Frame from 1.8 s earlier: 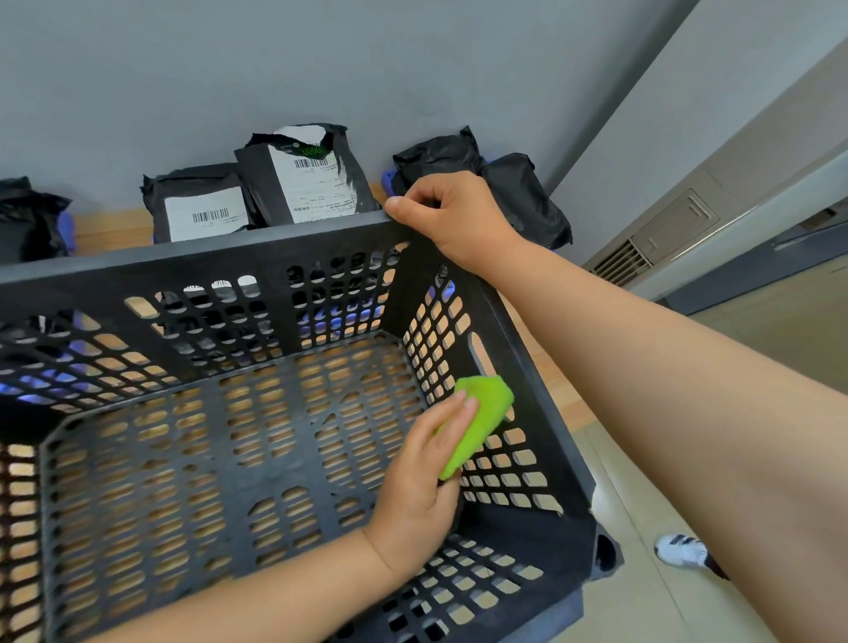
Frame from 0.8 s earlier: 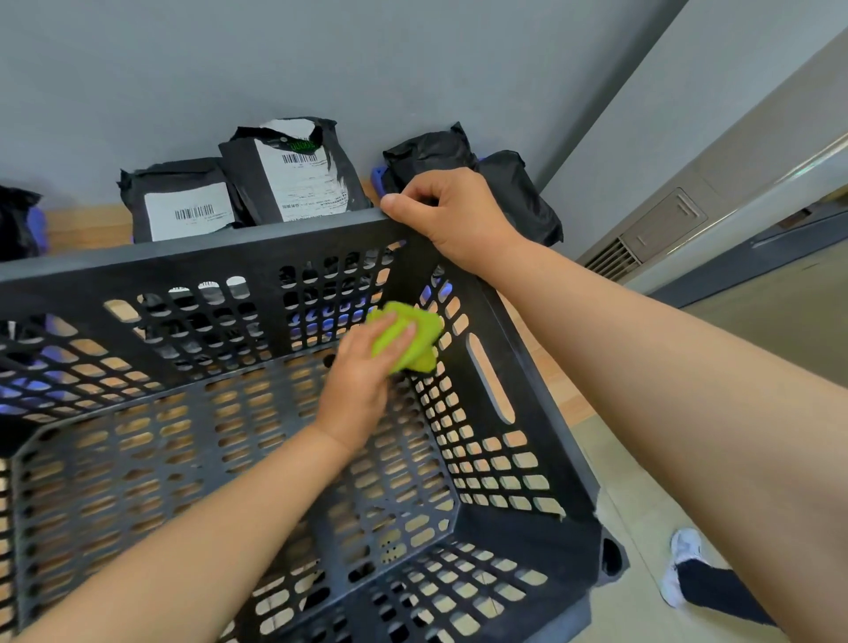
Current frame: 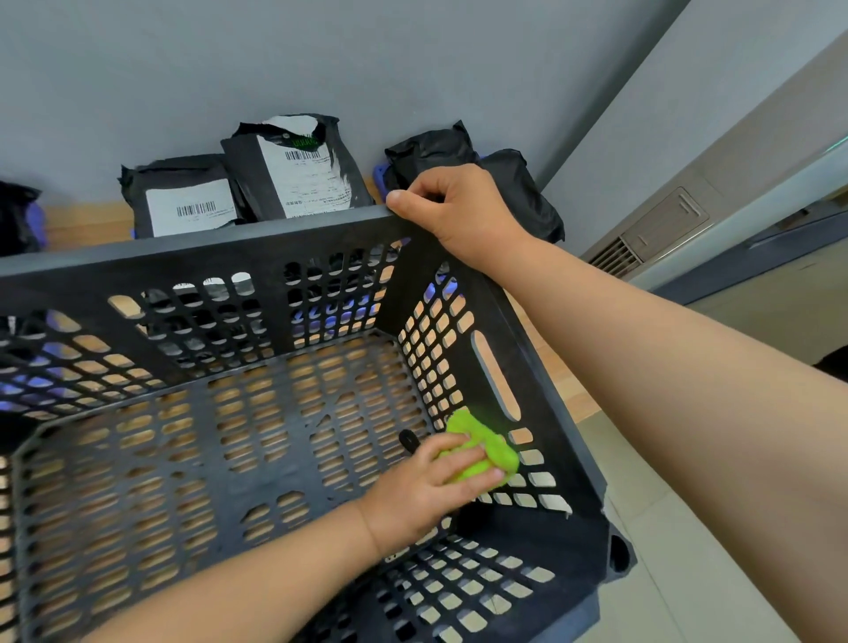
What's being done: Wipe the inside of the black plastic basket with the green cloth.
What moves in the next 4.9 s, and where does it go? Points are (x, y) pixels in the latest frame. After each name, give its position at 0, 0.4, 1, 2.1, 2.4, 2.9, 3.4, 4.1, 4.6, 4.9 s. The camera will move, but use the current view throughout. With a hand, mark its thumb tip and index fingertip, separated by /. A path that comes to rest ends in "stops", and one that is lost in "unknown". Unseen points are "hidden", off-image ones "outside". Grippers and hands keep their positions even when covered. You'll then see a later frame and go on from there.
green cloth: (482, 447) (484, 470) (406, 331) (436, 425) (394, 338) (406, 380) (443, 497) (463, 537) stops
left hand: (439, 476)/(497, 462) (469, 498)/(499, 493) (385, 366)/(401, 312) (407, 434)/(440, 400) (367, 371)/(384, 324) (401, 402)/(419, 370) (409, 570)/(444, 534) (436, 529)/(478, 509) (435, 540)/(477, 513) (473, 555)/(490, 508)
right hand: (391, 191)/(404, 215) (391, 191)/(403, 215) (390, 192)/(405, 216) (391, 192)/(405, 215) (391, 191)/(407, 216) (390, 193)/(404, 216) (390, 192)/(404, 215) (389, 192)/(406, 215) (404, 214)/(419, 159) (462, 341)/(473, 242)

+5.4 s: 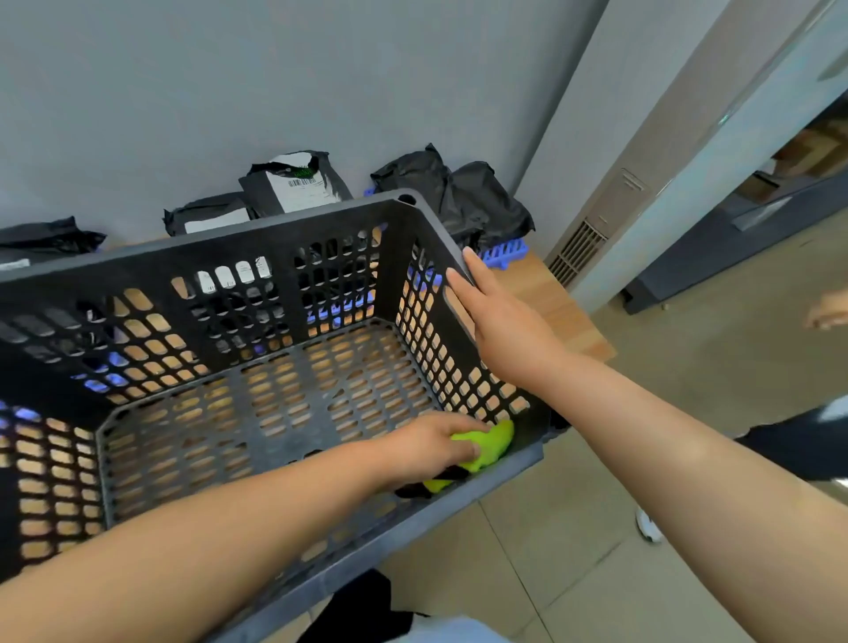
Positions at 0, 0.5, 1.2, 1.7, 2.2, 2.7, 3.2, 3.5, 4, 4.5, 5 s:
green cloth: (480, 448) (531, 438) (449, 476) (467, 467) (477, 461) (416, 496) (428, 488) (428, 493) (392, 513) (363, 528) (336, 541)
left hand: (475, 449)/(486, 430) (510, 444)/(527, 415) (431, 492)/(453, 474) (450, 469)/(482, 450) (461, 470)/(497, 443) (396, 513)/(417, 493) (405, 499)/(435, 476) (399, 507)/(443, 477) (359, 532)/(396, 497) (339, 541)/(374, 516) (309, 560)/(371, 500)
right hand: (488, 324)/(450, 263) (487, 326)/(452, 268) (482, 325)/(445, 283) (479, 327)/(443, 291) (478, 324)/(444, 292) (480, 324)/(445, 292) (481, 325)/(445, 294) (478, 326)/(443, 294) (477, 323)/(442, 297) (476, 321)/(444, 297) (478, 331)/(441, 286)

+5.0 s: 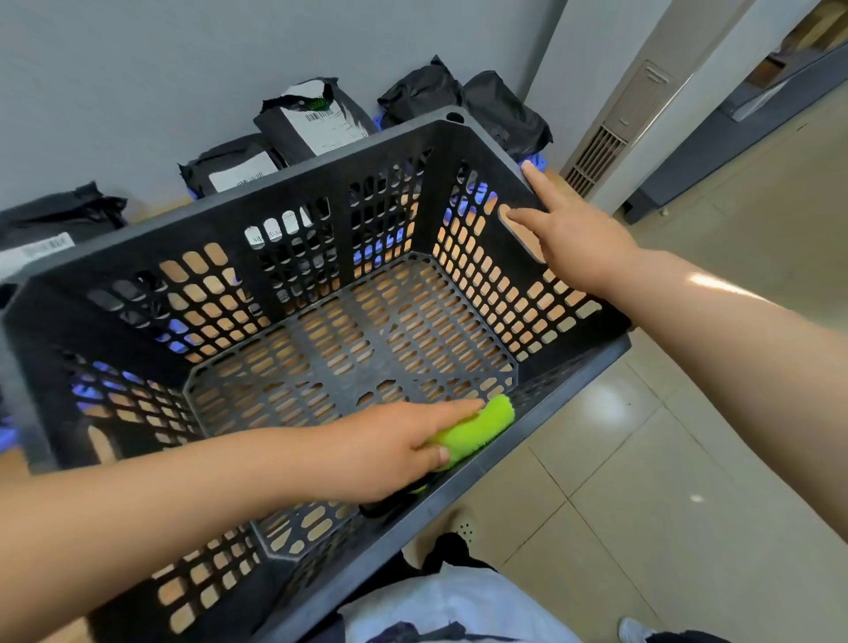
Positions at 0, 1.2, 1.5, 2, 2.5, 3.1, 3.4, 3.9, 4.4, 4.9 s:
green cloth: (470, 432) (396, 485) (386, 476) (373, 497) (348, 514) (328, 521) (301, 550) (280, 570) (301, 539) (406, 453)
left hand: (453, 449)/(491, 398) (271, 345)/(285, 332) (229, 333)/(240, 311) (220, 324)/(228, 300) (216, 323)/(215, 312) (208, 324)/(211, 312) (209, 323)/(211, 311) (186, 300)/(188, 263) (188, 308)/(190, 269) (185, 311)/(190, 272)
right hand: (545, 243)/(504, 204) (408, 470)/(359, 483) (392, 473)/(349, 484) (383, 491)/(333, 509) (359, 511)/(307, 530) (332, 520)/(295, 532) (307, 551)/(259, 574) (290, 572)/(241, 585) (310, 533)/(279, 547) (414, 454)/(383, 472)

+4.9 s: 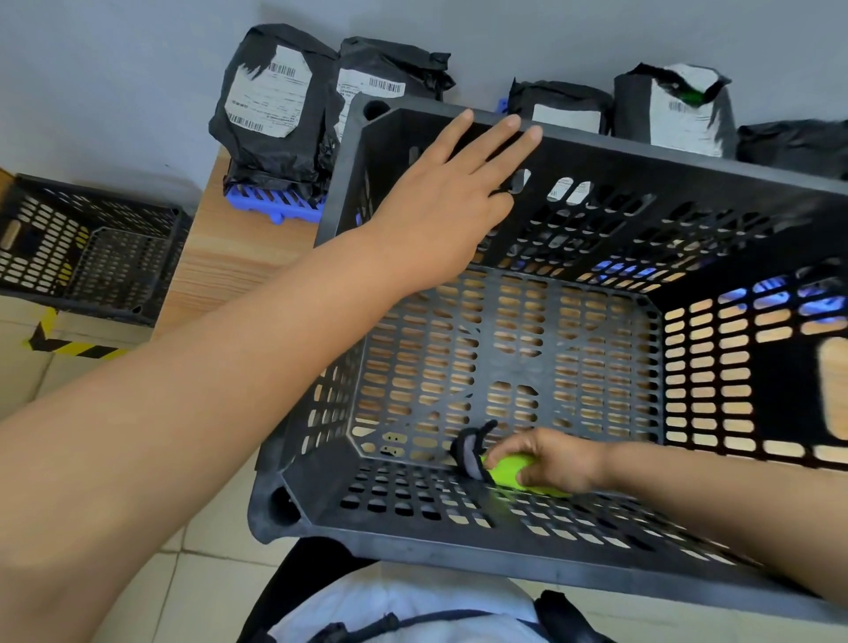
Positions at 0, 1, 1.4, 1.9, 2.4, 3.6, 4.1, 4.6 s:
green cloth: (510, 471) (399, 465) (479, 475) (490, 479) (388, 470) (411, 476) (466, 491) (560, 512)
left hand: (468, 218)/(496, 189) (468, 224)/(489, 202) (469, 227)/(492, 201) (472, 227)/(500, 197) (467, 224)/(489, 201) (466, 227)/(498, 197) (475, 232)/(508, 197) (485, 241)/(515, 203)
right hand: (515, 477)/(482, 467) (414, 464)/(374, 443) (498, 472)/(454, 456) (506, 479)/(462, 454) (396, 466)/(356, 434) (421, 479)/(382, 453) (478, 496)/(423, 480) (558, 533)/(516, 500)

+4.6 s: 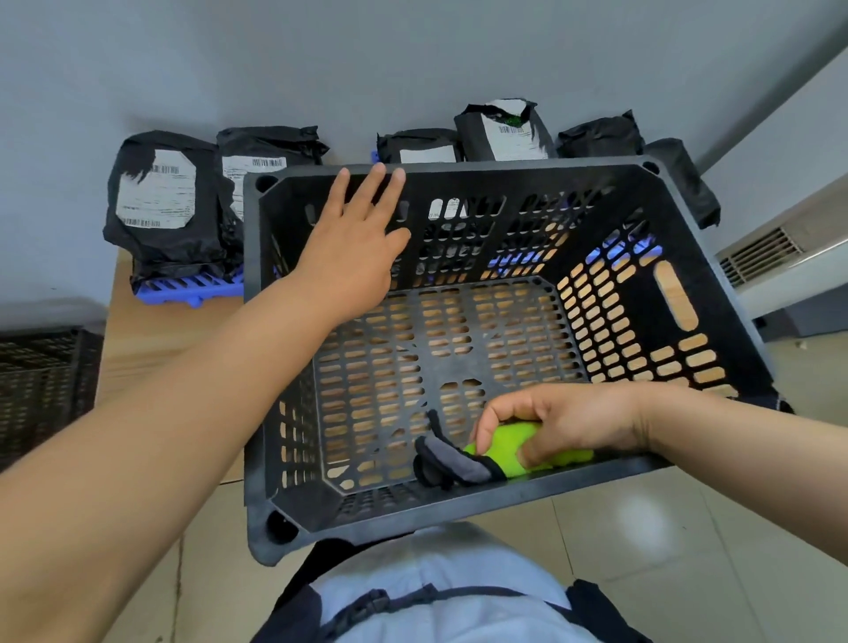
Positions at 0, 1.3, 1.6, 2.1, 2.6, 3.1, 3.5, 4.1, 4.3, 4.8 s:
green cloth: (510, 449) (544, 445) (640, 421) (547, 441) (516, 448) (613, 425) (509, 446) (506, 447) (545, 440) (542, 439)
left hand: (388, 262)/(402, 227) (417, 270)/(434, 201) (496, 265)/(516, 204) (505, 243)/(529, 180) (496, 244)/(526, 188) (504, 249)/(526, 189) (525, 250)/(529, 187) (532, 247)/(537, 174) stops
right hand: (514, 467)/(474, 453) (548, 462)/(525, 462) (648, 437)/(625, 436) (553, 449)/(526, 446) (518, 452)/(489, 447) (612, 425)/(589, 426) (512, 443)/(489, 445) (506, 445)/(463, 428) (548, 435)/(506, 422) (549, 428)/(522, 425)

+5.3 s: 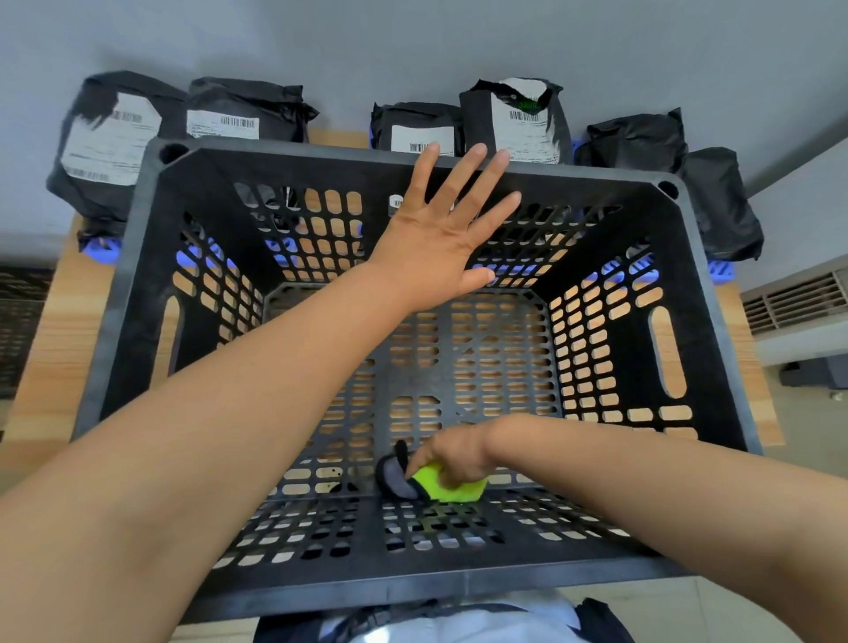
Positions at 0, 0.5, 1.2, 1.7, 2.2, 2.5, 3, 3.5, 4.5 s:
green cloth: (440, 483) (563, 477) (537, 498) (593, 499) (574, 508) (533, 523) (618, 516) (526, 516) (290, 402)
left hand: (497, 269)/(515, 183) (496, 267)/(516, 186) (494, 268)/(519, 186) (483, 262)/(519, 186) (478, 258)/(523, 186) (477, 260)/(522, 188) (476, 257)/(522, 188) (478, 265)/(519, 191) (273, 396)/(299, 348)
right hand: (444, 476)/(403, 471) (560, 464)/(525, 465) (542, 509)/(494, 494) (606, 499)/(558, 490) (572, 523)/(532, 496) (531, 532)/(487, 504) (625, 524)/(603, 516) (530, 520)/(520, 509) (288, 359)/(317, 328)

